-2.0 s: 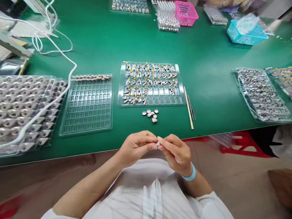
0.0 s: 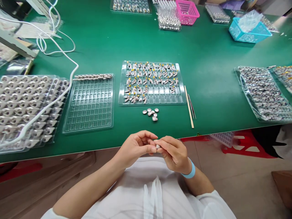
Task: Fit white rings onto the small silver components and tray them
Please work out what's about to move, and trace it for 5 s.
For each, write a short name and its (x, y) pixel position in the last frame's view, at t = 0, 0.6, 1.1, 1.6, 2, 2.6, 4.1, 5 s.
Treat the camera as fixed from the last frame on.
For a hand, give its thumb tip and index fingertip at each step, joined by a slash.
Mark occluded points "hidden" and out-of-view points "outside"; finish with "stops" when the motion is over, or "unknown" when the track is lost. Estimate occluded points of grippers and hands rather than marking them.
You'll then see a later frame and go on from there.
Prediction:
small silver earbud-shaped component: (158, 147) (158, 145) (159, 146) (159, 147) (159, 150) (159, 151) (151, 139) (103, 77)
left hand: (158, 148)/(157, 139) (158, 147)/(159, 145) (159, 146)/(153, 140) (160, 154)/(164, 138) (159, 154)/(163, 141) (160, 156)/(165, 143) (150, 138)/(149, 138) (103, 78)/(103, 80)
right hand: (161, 149)/(155, 142) (160, 149)/(157, 134) (161, 151)/(156, 140) (161, 151)/(157, 144) (161, 154)/(156, 147) (162, 155)/(157, 148) (164, 144)/(163, 130) (165, 129)/(159, 123)

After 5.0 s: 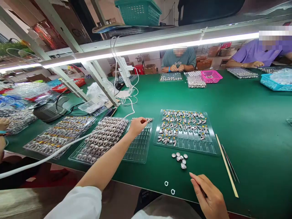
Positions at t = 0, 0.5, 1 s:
small silver earbud-shaped component: (147, 121) (131, 122) (131, 122)
left hand: (148, 122)/(147, 122) (131, 123)/(130, 123) (131, 124)/(129, 121)

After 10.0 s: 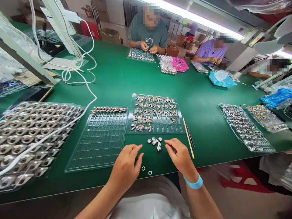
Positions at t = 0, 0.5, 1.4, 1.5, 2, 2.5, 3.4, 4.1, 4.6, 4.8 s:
small component with yellow tab: (145, 128) (145, 128) (151, 130) (154, 136) (166, 158) (187, 160) (177, 163) (173, 163) (168, 167) (166, 167)
small component with yellow tab: (150, 128) (150, 128) (156, 130) (157, 135) (165, 165) (180, 166) (173, 151) stops
left hand: (140, 154)/(142, 146) (151, 152)/(158, 143) (145, 149)/(148, 140) (148, 150)/(150, 138) (158, 162)/(162, 160) (176, 156)/(180, 154) (172, 164)/(172, 167) (166, 165)/(167, 168) (163, 168)/(164, 173) (160, 167)/(161, 173)
right hand: (169, 146)/(164, 142) (170, 147)/(163, 138) (154, 132)/(154, 131) (156, 138)/(156, 138) (167, 160)/(165, 157) (184, 161)/(183, 159) (175, 166)/(177, 166) (172, 164)/(171, 165) (167, 166)/(166, 168) (164, 168)/(164, 170)

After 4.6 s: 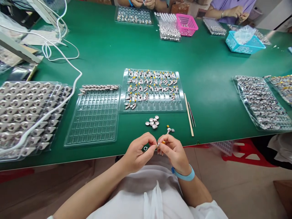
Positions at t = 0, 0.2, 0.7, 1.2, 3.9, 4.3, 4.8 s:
small component with yellow tab: (161, 144) (158, 144) (158, 143) (157, 144) (163, 146) (165, 140) (163, 140)
left hand: (154, 145)/(156, 150) (152, 144)/(153, 149) (151, 144)/(153, 146) (150, 144)/(152, 150) (161, 147)/(161, 141) (156, 144)/(161, 138) (157, 144)/(164, 138)
right hand: (160, 144)/(159, 145) (157, 145)/(157, 147) (157, 142)/(157, 144) (155, 145)/(155, 147) (159, 151)/(158, 147) (164, 141)/(164, 144) (161, 141)/(162, 143)

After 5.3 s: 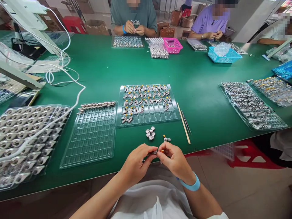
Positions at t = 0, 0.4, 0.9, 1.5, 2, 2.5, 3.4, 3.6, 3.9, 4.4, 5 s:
small component with yellow tab: (159, 151) (159, 153) (159, 153) (158, 155) (158, 160) (157, 151) stops
left hand: (154, 155)/(158, 150) (154, 155)/(159, 152) (153, 157)/(160, 153) (152, 157)/(158, 153) (151, 161)/(157, 160) (152, 154)/(154, 148) (155, 152)/(154, 153) (156, 152)/(154, 152) (156, 151)/(158, 148) (154, 151)/(155, 150) (153, 152)/(154, 151)
right hand: (158, 153)/(159, 155) (158, 154)/(159, 157) (157, 154)/(159, 156) (156, 156)/(159, 158) (157, 162)/(158, 162) (157, 156)/(157, 152) (158, 155)/(157, 151) (158, 155)/(156, 152) (161, 151)/(159, 149) (159, 152)/(157, 149) (159, 153)/(156, 150)

